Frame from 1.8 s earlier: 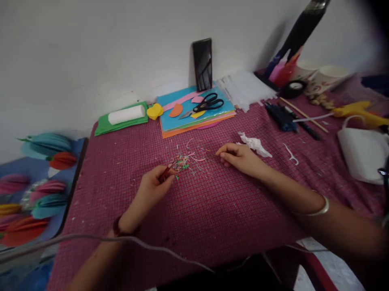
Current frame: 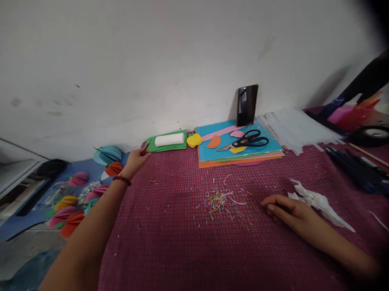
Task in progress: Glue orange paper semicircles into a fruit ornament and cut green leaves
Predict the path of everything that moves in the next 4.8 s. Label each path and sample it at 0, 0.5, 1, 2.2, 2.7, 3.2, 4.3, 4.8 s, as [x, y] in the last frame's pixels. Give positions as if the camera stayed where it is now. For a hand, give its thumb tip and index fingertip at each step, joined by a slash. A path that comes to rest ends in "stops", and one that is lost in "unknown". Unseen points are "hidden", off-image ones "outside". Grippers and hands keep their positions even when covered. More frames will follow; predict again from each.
red pencil: [145, 149] [171, 137] hidden hidden [180, 140] [180, 137] [116, 85] [128, 129]
white paper roll: [170, 140] [169, 131] [174, 130] [215, 129] stops
large green paper sheet: [165, 145] [165, 145] [165, 145] [165, 145] [163, 142] [164, 142] [145, 115] [144, 172]
left hand: [151, 155]/[150, 157] [167, 141]/[173, 136] [168, 135]/[169, 133] unknown
right hand: [265, 206]/[261, 209] [264, 207]/[262, 211] [265, 205]/[262, 213] [264, 208]/[261, 214] [264, 209]/[262, 213] [263, 207]/[260, 214] [268, 204]/[262, 205] [270, 206]/[261, 201]

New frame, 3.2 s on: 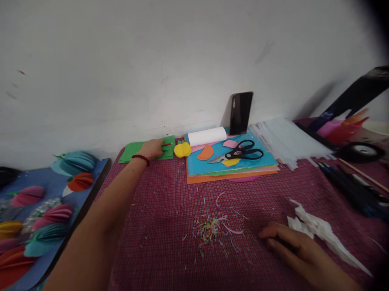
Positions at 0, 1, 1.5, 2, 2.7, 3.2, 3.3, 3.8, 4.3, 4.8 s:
red pencil: [167, 145] [59, 71] [38, 164] hidden hidden hidden hidden outside outside [170, 244]
large green paper sheet: [148, 150] [119, 119] [105, 207] hidden outside outside outside outside outside outside
left hand: [161, 152]/[164, 146] [86, 99]/[84, 102] unknown
right hand: [263, 239]/[259, 247] [269, 238]/[261, 236] [270, 238]/[261, 231] unknown

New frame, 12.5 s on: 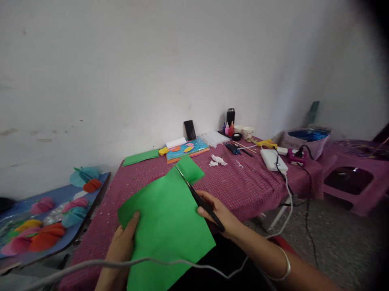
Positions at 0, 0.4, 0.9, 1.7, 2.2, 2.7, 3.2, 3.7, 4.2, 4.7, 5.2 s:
large green paper sheet: [167, 226] [164, 223] [165, 224] hidden hidden [145, 155] stops
black-handled scissors: [200, 200] [199, 200] [198, 200] [204, 177] [228, 172] [226, 171] [223, 170] [225, 174] [227, 179] stops
small green paper piece: hidden hidden hidden [217, 194] [217, 194] [217, 194] [217, 194] [207, 189] [206, 218] [209, 229] [209, 251]
right hand: [196, 212]/[190, 197] [196, 211]/[189, 197] [195, 211]/[189, 198] [206, 185]/[203, 179] [232, 180]/[228, 170] unknown

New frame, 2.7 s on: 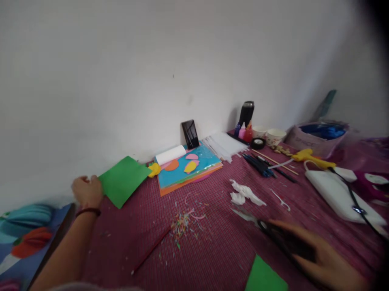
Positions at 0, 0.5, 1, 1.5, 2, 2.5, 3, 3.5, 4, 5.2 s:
black-handled scissors: [274, 233] [267, 230] [291, 269] outside stops
small green paper piece: [265, 277] [265, 277] outside outside hidden hidden hidden hidden hidden hidden
left hand: [105, 170]/[105, 174] [252, 286]/[245, 289] outside unknown

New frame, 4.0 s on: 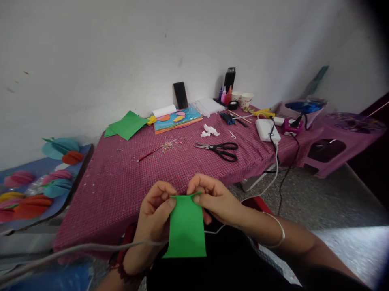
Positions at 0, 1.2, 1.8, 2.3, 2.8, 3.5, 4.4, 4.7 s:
small green paper piece: [186, 226] [182, 221] [182, 217] [185, 201] [187, 204] [186, 203] [201, 206] [164, 162]
left hand: [178, 197]/[173, 198] [179, 196]/[177, 211] [173, 186]/[176, 209] [188, 196]/[181, 207] [182, 192]/[177, 209] [180, 190]/[180, 206] [190, 201]/[184, 209] [154, 172]/[155, 179]
right hand: [190, 200]/[188, 195] [199, 194]/[189, 191] [190, 194]/[200, 201] [193, 190]/[199, 197] [190, 188]/[198, 196] [190, 178]/[195, 190] [188, 195]/[193, 199] [222, 149]/[217, 148]

